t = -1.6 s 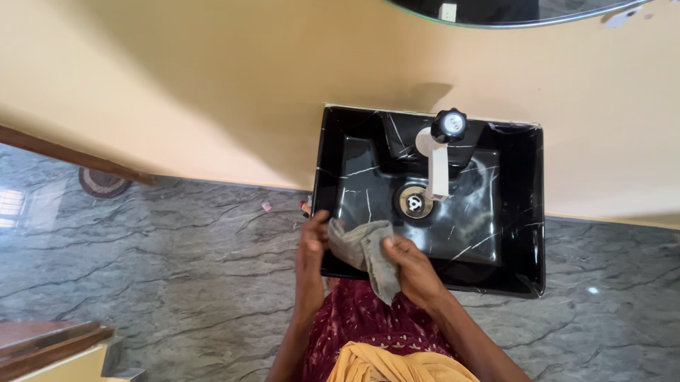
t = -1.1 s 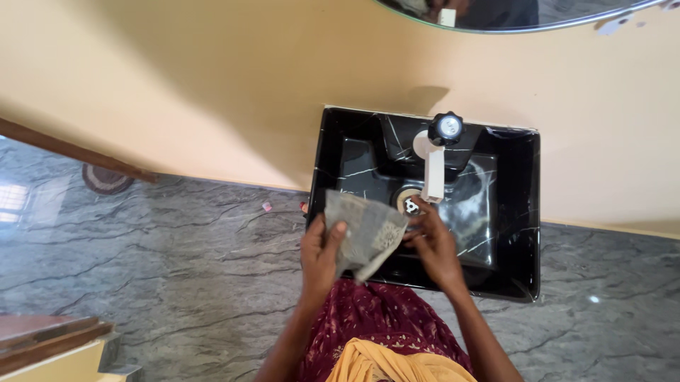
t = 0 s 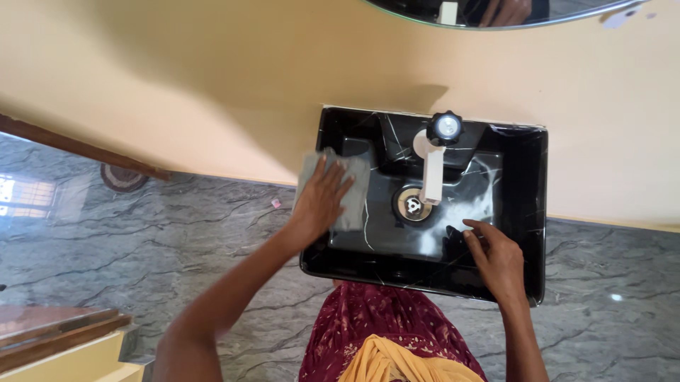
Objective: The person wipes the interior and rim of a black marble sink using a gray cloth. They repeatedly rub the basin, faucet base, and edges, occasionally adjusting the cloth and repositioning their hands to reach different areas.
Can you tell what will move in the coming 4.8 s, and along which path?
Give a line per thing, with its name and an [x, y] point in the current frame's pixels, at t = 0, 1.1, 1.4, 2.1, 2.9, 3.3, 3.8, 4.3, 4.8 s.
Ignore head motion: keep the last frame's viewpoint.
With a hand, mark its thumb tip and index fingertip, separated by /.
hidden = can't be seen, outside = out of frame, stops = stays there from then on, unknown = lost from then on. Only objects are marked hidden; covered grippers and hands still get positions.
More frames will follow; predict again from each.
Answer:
gray cloth: [336, 191] [363, 189] [360, 213] [331, 187] [342, 265] [377, 270] [441, 277] [373, 263] [502, 277]
left hand: [345, 209]/[352, 176] [385, 215]/[385, 178] [373, 242]/[379, 204] [339, 219]/[335, 179] [356, 311]/[352, 277] [307, 225]/[303, 203] [328, 219]/[316, 188] stops
right hand: [465, 233]/[467, 221] [466, 237]/[466, 223] [464, 238]/[465, 224] [469, 239]/[470, 226] [357, 289]/[355, 250] [397, 290]/[385, 268] [427, 302]/[426, 271] [350, 291]/[357, 262] [475, 301]/[491, 276]

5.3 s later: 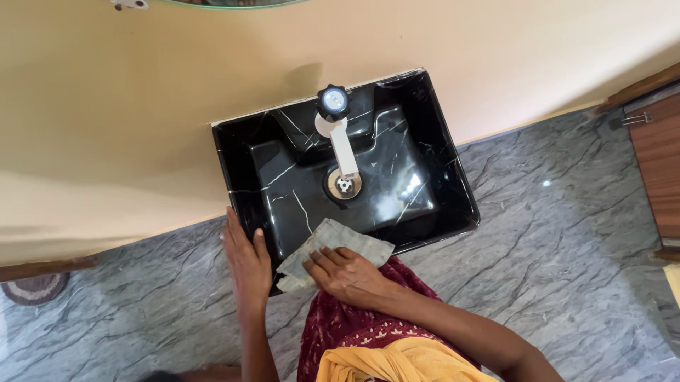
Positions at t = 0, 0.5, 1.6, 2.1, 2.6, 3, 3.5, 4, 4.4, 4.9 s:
gray cloth: [333, 251] [463, 207] [544, 200] [549, 194] [444, 214] [420, 180] [344, 222] [400, 160] [333, 216] [277, 168]
left hand: [258, 227]/[228, 205] [405, 208]/[408, 199] [403, 188]/[402, 186] [411, 184]/[412, 192] [339, 202]/[345, 210] [217, 242]/[223, 250] [237, 212]/[211, 200] [244, 194]/[218, 170] [226, 195]/[220, 174] [220, 197]/[221, 174]
right hand: [323, 276]/[312, 259] [472, 234]/[448, 216] [568, 211]/[561, 199] [567, 208]/[559, 197] [415, 248]/[413, 219] [393, 214]/[393, 170] [327, 262]/[310, 241] [375, 190]/[364, 158] [324, 249]/[304, 225] [255, 192]/[247, 155]

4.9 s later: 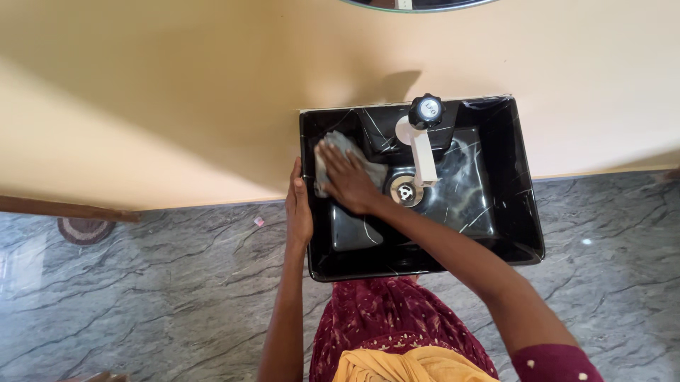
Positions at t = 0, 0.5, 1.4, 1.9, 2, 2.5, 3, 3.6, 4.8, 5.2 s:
gray cloth: [345, 164] [327, 171] [337, 248] [482, 247] [499, 244] [363, 232] [376, 193] [468, 218] [465, 215] [384, 239]
left hand: [298, 179]/[297, 159] [271, 186]/[280, 168] [289, 185]/[296, 171] [305, 184]/[297, 171] stops
right hand: [320, 183]/[320, 147] [305, 197]/[298, 158] [319, 273]/[324, 238] [456, 274]/[462, 249] [471, 268]/[478, 243] [356, 264]/[338, 244] [361, 224]/[348, 193] [450, 239]/[439, 216] [452, 246]/[443, 213] [383, 271]/[366, 244]

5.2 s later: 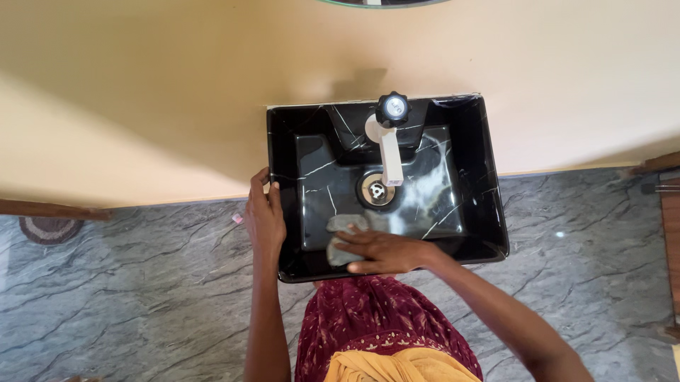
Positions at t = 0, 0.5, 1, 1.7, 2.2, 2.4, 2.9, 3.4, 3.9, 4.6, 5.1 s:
gray cloth: [354, 237] [433, 253] [475, 209] [453, 135] [465, 187] [460, 160] [465, 152] [414, 112] [423, 115] [431, 126] [431, 137]
left hand: [274, 183]/[265, 172] [273, 181]/[264, 167] [295, 201]/[269, 171] [292, 198]/[266, 168] [293, 197]/[268, 169] [293, 198]/[268, 170] [319, 197]/[304, 172] [326, 176]/[320, 162] [326, 179]/[320, 167] [328, 192]/[315, 170] [333, 198]/[319, 177]
right hand: [351, 270]/[337, 242] [409, 288]/[407, 251] [468, 230]/[470, 202] [440, 142]/[466, 102] [452, 218]/[461, 169] [447, 206]/[456, 140] [463, 179]/[456, 153] [388, 139]/[391, 121] [399, 135]/[405, 107] [405, 138]/[416, 126] [406, 160]/[420, 132]

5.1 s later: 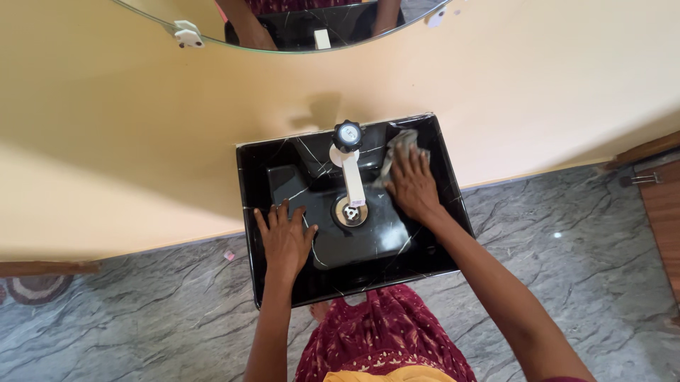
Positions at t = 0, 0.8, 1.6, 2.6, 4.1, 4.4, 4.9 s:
gray cloth: [403, 157] [358, 204] [390, 230] [291, 186] [428, 265] [445, 261] [304, 286]
left hand: [316, 227]/[300, 208] [313, 217]/[298, 203] [307, 212]/[294, 200] [268, 220]/[247, 204] [269, 239]/[246, 205] [267, 232]/[245, 205] [227, 244]/[237, 226]
right hand: [383, 182]/[393, 154] [327, 235]/[340, 202] [391, 250]/[376, 233] [286, 212]/[274, 181] [436, 280]/[424, 266] [441, 284]/[434, 266] [309, 308]/[296, 293]

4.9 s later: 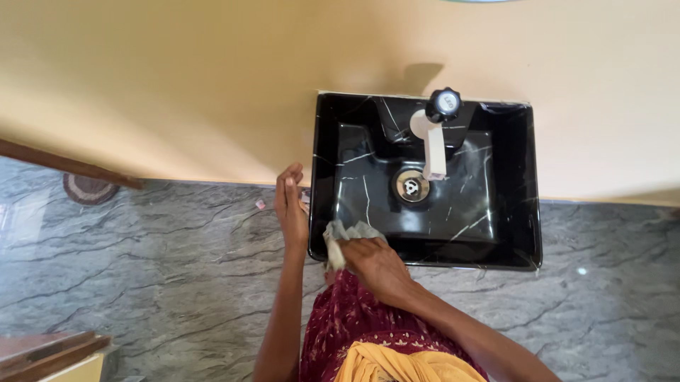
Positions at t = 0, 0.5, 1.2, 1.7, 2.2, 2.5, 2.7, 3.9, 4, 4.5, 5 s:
gray cloth: [350, 240] [316, 209] [331, 173] [334, 123] [318, 188] [322, 122] [319, 121] [383, 106] [385, 127] [389, 122] [379, 115]
left hand: [287, 178]/[297, 165] [305, 209]/[298, 196] [316, 188]/[307, 145] [320, 128]/[313, 89] [316, 198]/[300, 156] [314, 130]/[303, 96] [314, 124]/[298, 102] [396, 118]/[381, 88] [391, 146]/[387, 103] [404, 129]/[380, 92] [391, 125]/[390, 96]
right hand: [350, 262]/[340, 245] [318, 228]/[317, 192] [498, 122]/[490, 117] [457, 130]/[454, 123] [452, 141]/[445, 131] [463, 136]/[457, 128] [468, 132]/[461, 125] [464, 138]/[457, 129] stops

